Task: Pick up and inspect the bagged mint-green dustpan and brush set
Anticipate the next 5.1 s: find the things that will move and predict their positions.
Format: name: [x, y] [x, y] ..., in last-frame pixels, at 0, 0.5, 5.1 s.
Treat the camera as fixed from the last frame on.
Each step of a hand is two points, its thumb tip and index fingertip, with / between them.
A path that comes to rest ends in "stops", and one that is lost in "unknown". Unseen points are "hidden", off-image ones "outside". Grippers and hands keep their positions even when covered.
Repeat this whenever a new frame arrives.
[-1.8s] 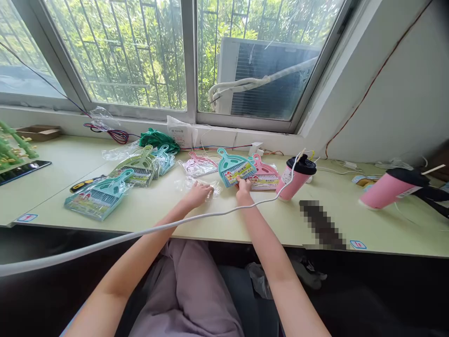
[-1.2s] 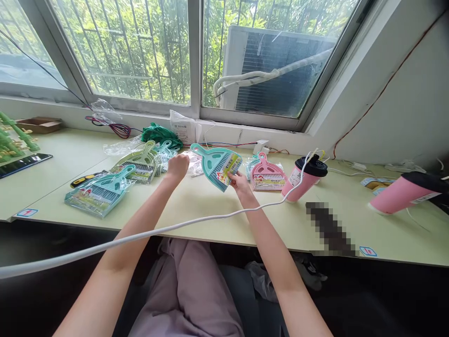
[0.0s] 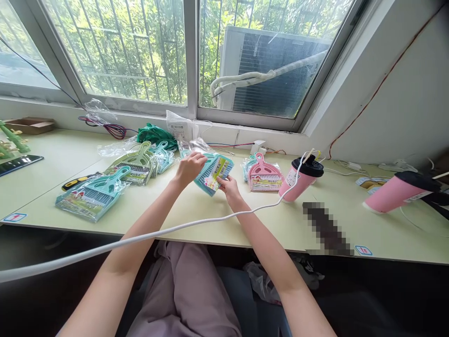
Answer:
mint-green dustpan and brush set: [213, 172] [228, 159] [196, 172]
clear plastic bag: [194, 149] [219, 139] [194, 146]
left hand: [204, 161]/[207, 162] [212, 161]/[210, 156] [204, 159]/[222, 163]
right hand: [215, 177]/[218, 174] [227, 171]/[231, 167] [207, 180]/[208, 175]

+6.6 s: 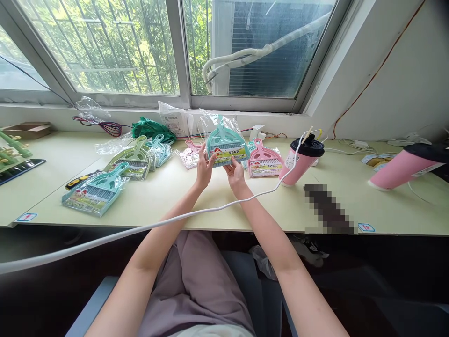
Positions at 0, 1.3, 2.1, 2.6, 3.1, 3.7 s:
mint-green dustpan and brush set: [227, 145] [235, 143] [231, 143] [226, 143] [228, 144] [236, 143]
left hand: [215, 152]/[208, 141] [213, 160]/[214, 161] [215, 158]/[210, 152] [208, 156]/[210, 157] [215, 158]/[213, 155] [215, 162]/[217, 168]
right hand: [231, 155]/[231, 152] [237, 155]/[241, 149] [235, 155]/[237, 149] [231, 155]/[231, 150] [233, 155]/[234, 151] [240, 154]/[241, 149]

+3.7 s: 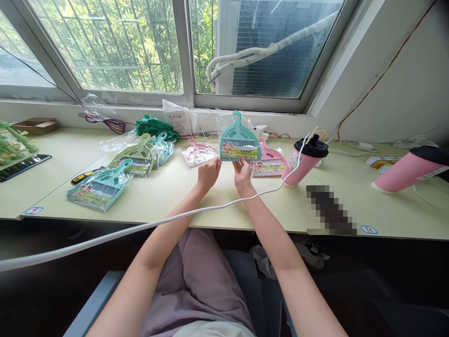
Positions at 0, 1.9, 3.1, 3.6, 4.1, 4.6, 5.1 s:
mint-green dustpan and brush set: [239, 142] [223, 139] [193, 165] [185, 174] [211, 149] [231, 144] [231, 146]
clear plastic bag: [234, 134] hidden hidden hidden hidden [230, 146] [231, 148]
right hand: [243, 154]/[245, 148] [228, 154]/[233, 145] [207, 171]/[206, 163] [202, 175]/[200, 165] [219, 160]/[223, 151] [235, 155]/[240, 148] [238, 156]/[240, 152]

